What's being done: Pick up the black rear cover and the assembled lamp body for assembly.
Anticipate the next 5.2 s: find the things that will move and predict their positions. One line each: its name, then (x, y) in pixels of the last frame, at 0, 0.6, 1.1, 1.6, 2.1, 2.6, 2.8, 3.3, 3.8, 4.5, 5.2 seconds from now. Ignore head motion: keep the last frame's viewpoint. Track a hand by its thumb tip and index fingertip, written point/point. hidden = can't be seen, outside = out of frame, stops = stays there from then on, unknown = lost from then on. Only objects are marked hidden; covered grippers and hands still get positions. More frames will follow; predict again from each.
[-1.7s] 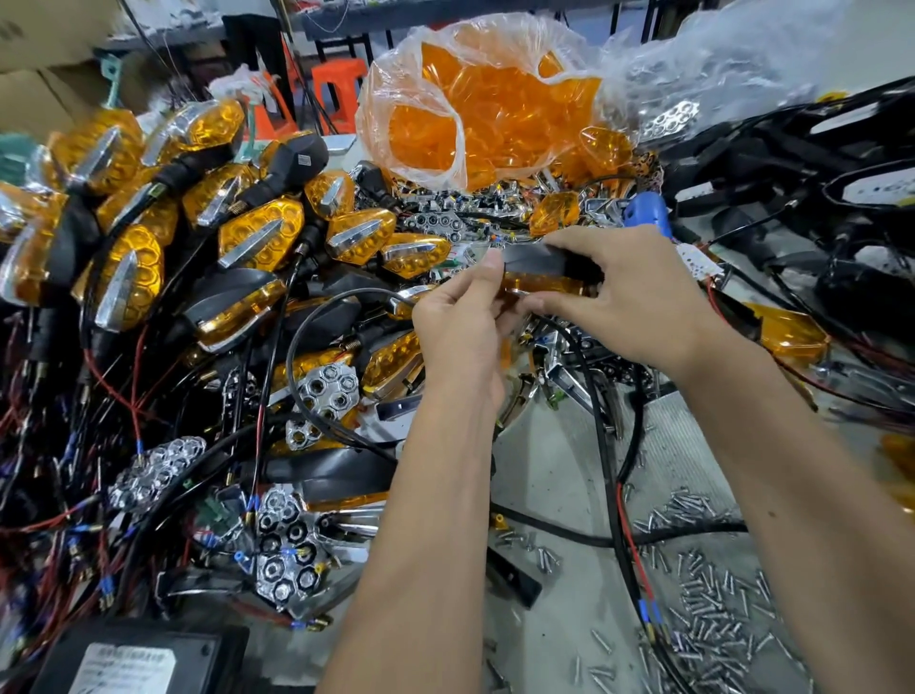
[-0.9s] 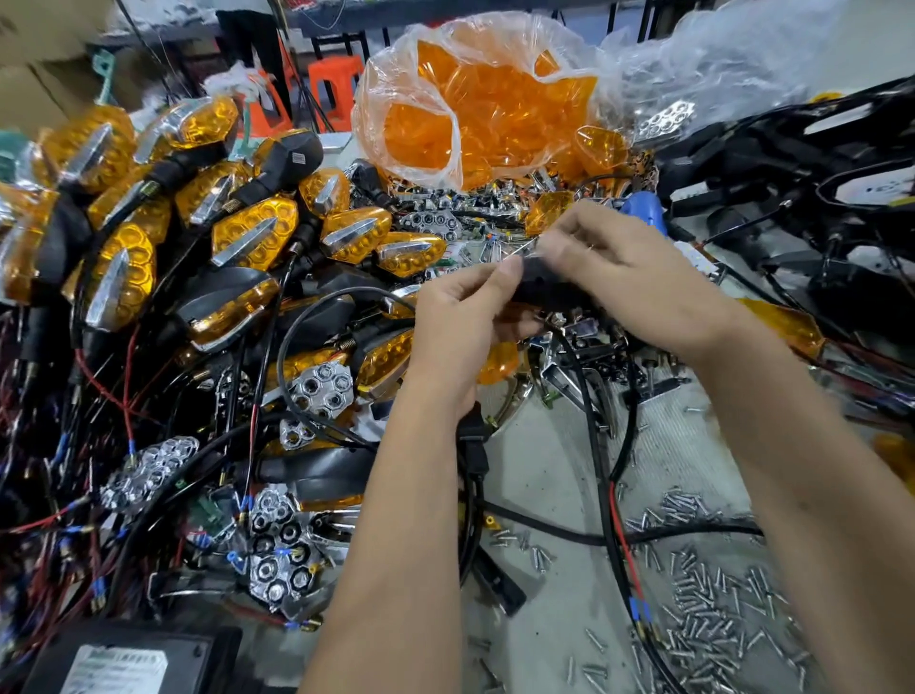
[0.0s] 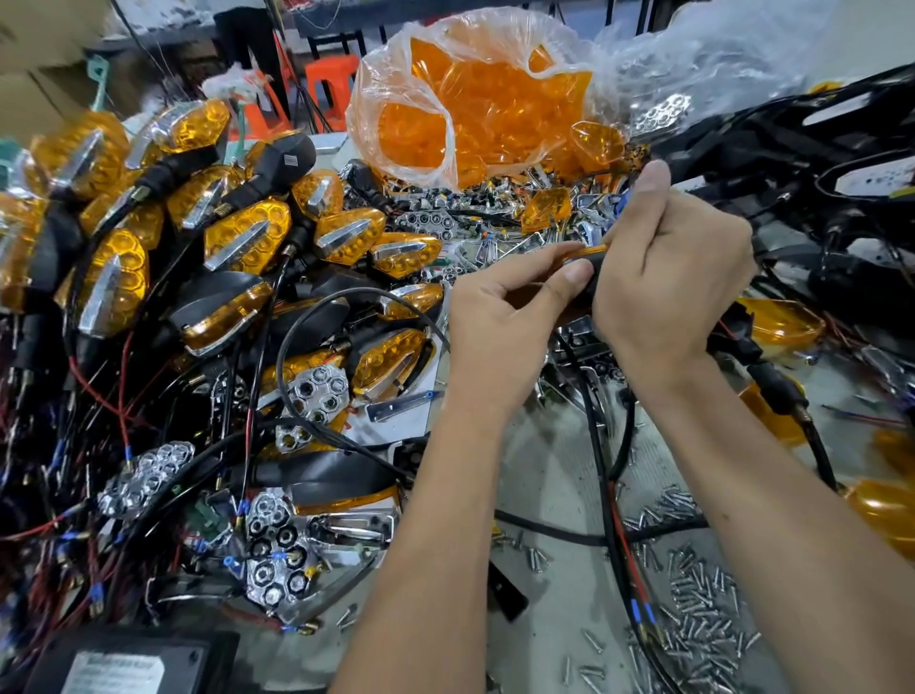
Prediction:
black turn signal lamp with amber lens: (583, 272) (551, 282) (548, 285) (548, 282) (523, 291) (521, 284) (518, 277) (504, 273) (445, 250) (461, 267) (493, 286)
left hand: (567, 274)/(569, 254) (527, 282)/(527, 250) (500, 266)/(515, 272) (496, 262)/(511, 274) (506, 296)/(506, 268) (487, 293)/(501, 252) (476, 294)/(500, 245) (521, 267)/(502, 243) (462, 259)/(445, 250) (463, 265)/(465, 260) (478, 265)/(491, 264)
right hand: (667, 165)/(621, 256) (533, 235)/(561, 259) (540, 323)/(545, 265) (534, 324)/(541, 267) (534, 332)/(532, 269) (528, 333)/(553, 277) (530, 320)/(582, 283) (529, 317)/(574, 286) (514, 453)/(510, 446) (518, 539)/(522, 532) (547, 343)/(561, 332)

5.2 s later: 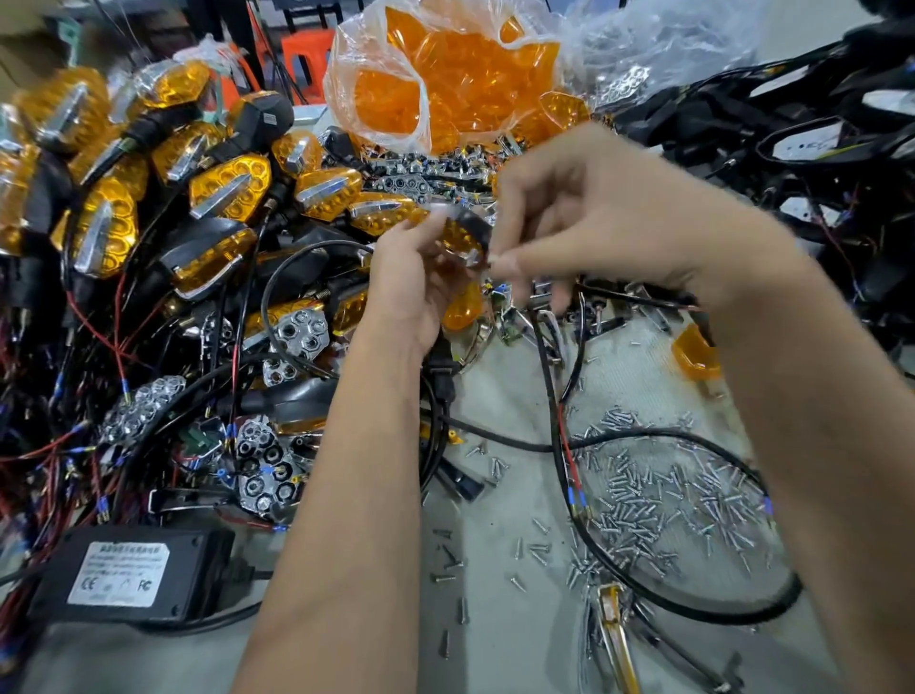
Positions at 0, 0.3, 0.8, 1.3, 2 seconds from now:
black turn signal lamp with amber lens: (460, 236) (454, 242) (478, 256) stops
small silver screw: (488, 268) (530, 181) (499, 226) (507, 231) (498, 235)
left hand: (446, 216)/(458, 216) (458, 227)/(483, 221) (470, 215)/(502, 222) (469, 223)/(497, 220) (471, 222)/(501, 220)
right hand: (499, 271)/(512, 262) (536, 198)/(545, 177) (502, 228)/(506, 228) (510, 231)/(516, 234) (497, 236)/(512, 243)

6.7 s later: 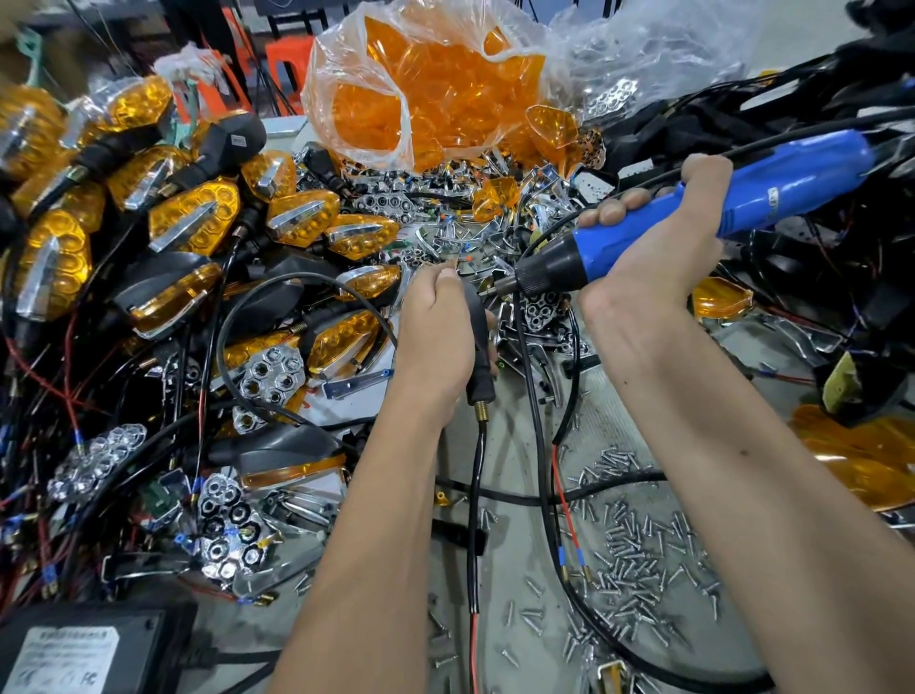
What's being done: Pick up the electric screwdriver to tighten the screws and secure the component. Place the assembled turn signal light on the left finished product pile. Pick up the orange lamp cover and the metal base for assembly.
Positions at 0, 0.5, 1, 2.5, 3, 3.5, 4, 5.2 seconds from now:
black turn signal lamp with amber lens: (473, 322) (478, 318) (435, 305) outside (41, 119) stops
blue electric screwdriver: hidden hidden (664, 175) hidden (583, 206) stops
orange lamp cover: (495, 199) (495, 199) (495, 199) (495, 199) (495, 199) (495, 199) (519, 198) (456, 241)
left hand: (441, 270)/(469, 274) (448, 267)/(472, 285) (397, 251)/(443, 272) outside (111, 186)/(105, 153) (460, 264)/(478, 252) (465, 230)/(468, 205) (451, 249)/(447, 241)

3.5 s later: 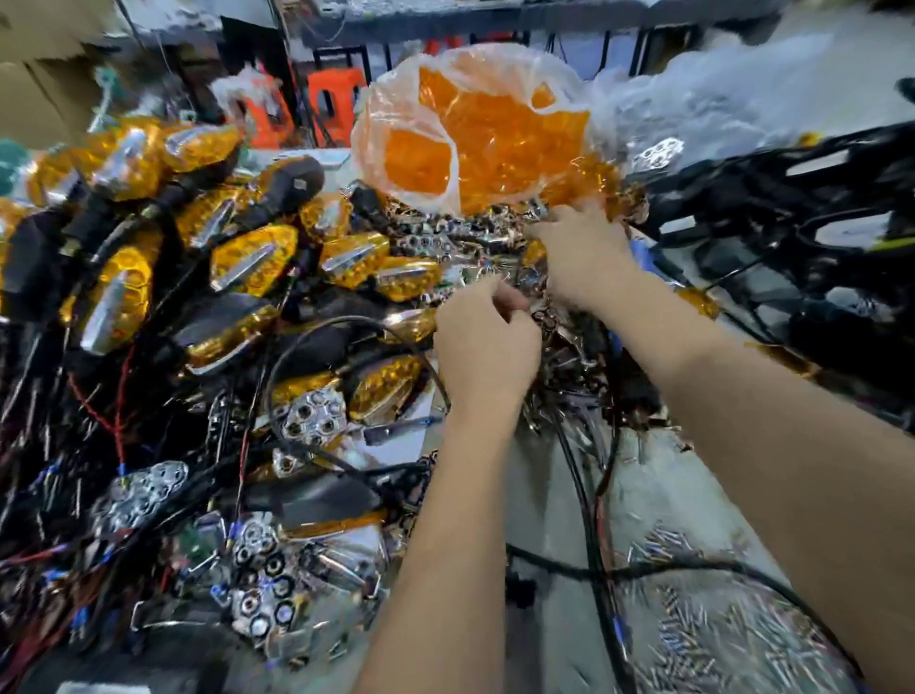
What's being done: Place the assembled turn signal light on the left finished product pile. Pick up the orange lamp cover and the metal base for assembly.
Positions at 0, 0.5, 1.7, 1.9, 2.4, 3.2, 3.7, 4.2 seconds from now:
orange lamp cover: (535, 253) (570, 255) (505, 294) (502, 292) (519, 295) stops
chrome trim strip: hidden hidden hidden (557, 361) (575, 301) (563, 282) (556, 281) (545, 270)
left hand: (506, 316)/(527, 307) (516, 285)/(522, 262) (500, 301)/(497, 294) (497, 296)/(495, 292) (508, 295)/(507, 292) (504, 295)/(506, 296) (511, 290)/(509, 295) (504, 290)/(504, 297)
right hand: (557, 265)/(535, 238) (561, 255)/(566, 248) (586, 357)/(570, 339) (562, 369)/(558, 342) (600, 306)/(583, 306) (592, 292)/(569, 277) (587, 286)/(563, 267) (573, 276)/(572, 262)

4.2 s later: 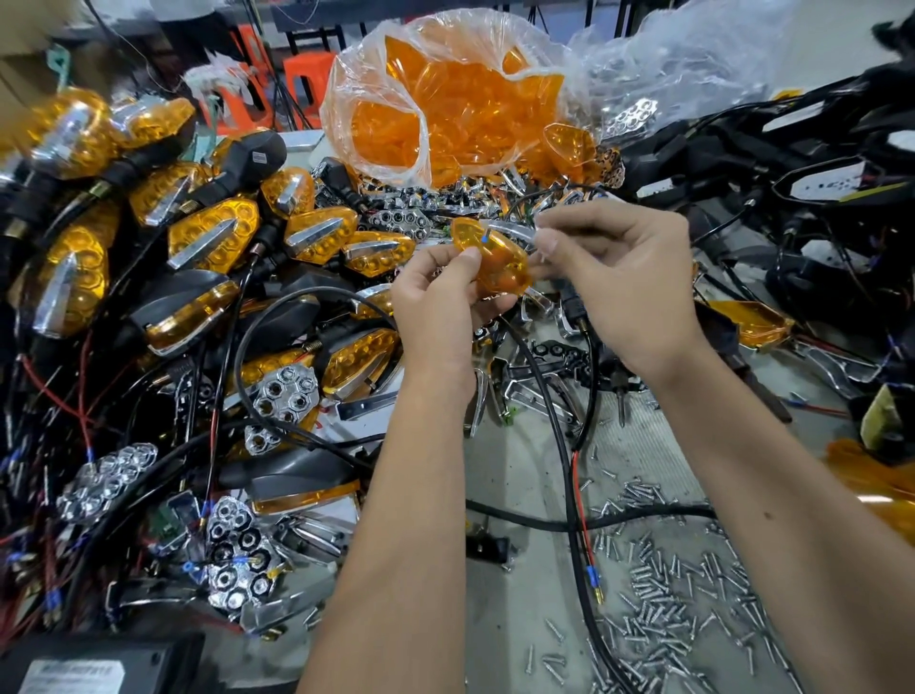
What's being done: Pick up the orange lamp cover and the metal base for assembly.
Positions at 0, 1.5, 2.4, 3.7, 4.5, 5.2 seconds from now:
orange lamp cover: (492, 258) (480, 239) (488, 239) (490, 267) (513, 279) (523, 257)
chrome trim strip: (512, 232) (494, 250) (502, 252) (497, 245) hidden hidden
left hand: (473, 256)/(473, 262) (494, 243)/(475, 254) (505, 253)/(485, 249) (468, 227)/(478, 258) (511, 271)/(518, 262) (510, 255)/(522, 254)
right hand: (539, 235)/(539, 222) (516, 265)/(520, 235) (513, 274)/(506, 241) (504, 272)/(507, 225) (536, 258)/(542, 295) (538, 266)/(534, 246)

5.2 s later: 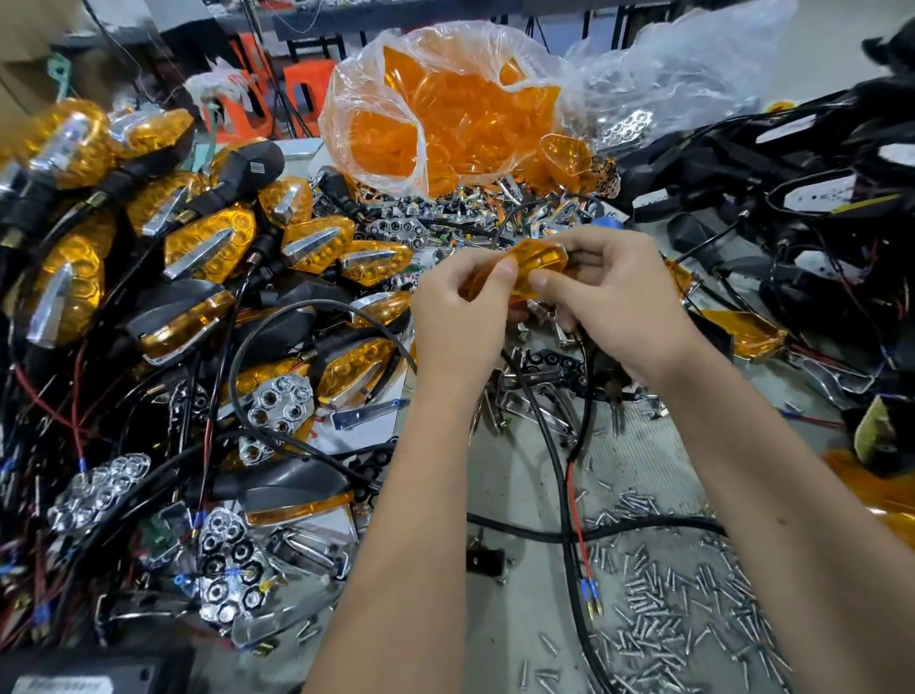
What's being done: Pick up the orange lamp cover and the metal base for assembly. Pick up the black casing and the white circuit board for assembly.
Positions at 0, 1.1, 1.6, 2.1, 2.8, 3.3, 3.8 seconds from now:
orange lamp cover: (519, 268) (518, 273) (537, 328) (537, 325) (549, 359) stops
chrome trim strip: hidden (530, 276) (538, 333) (537, 332) (556, 357) stops
left hand: (506, 265)/(518, 265) (520, 256)/(492, 246) (542, 324)/(521, 299) (549, 336)/(517, 315) (515, 259)/(526, 289) (747, 242)/(731, 281) (705, 223)/(697, 255)
right hand: (533, 276)/(530, 257) (535, 265)/(544, 256) (531, 284)/(538, 303) (524, 308)/(538, 309) (534, 307)/(542, 314) (785, 244)/(771, 242) (680, 223)/(668, 193)

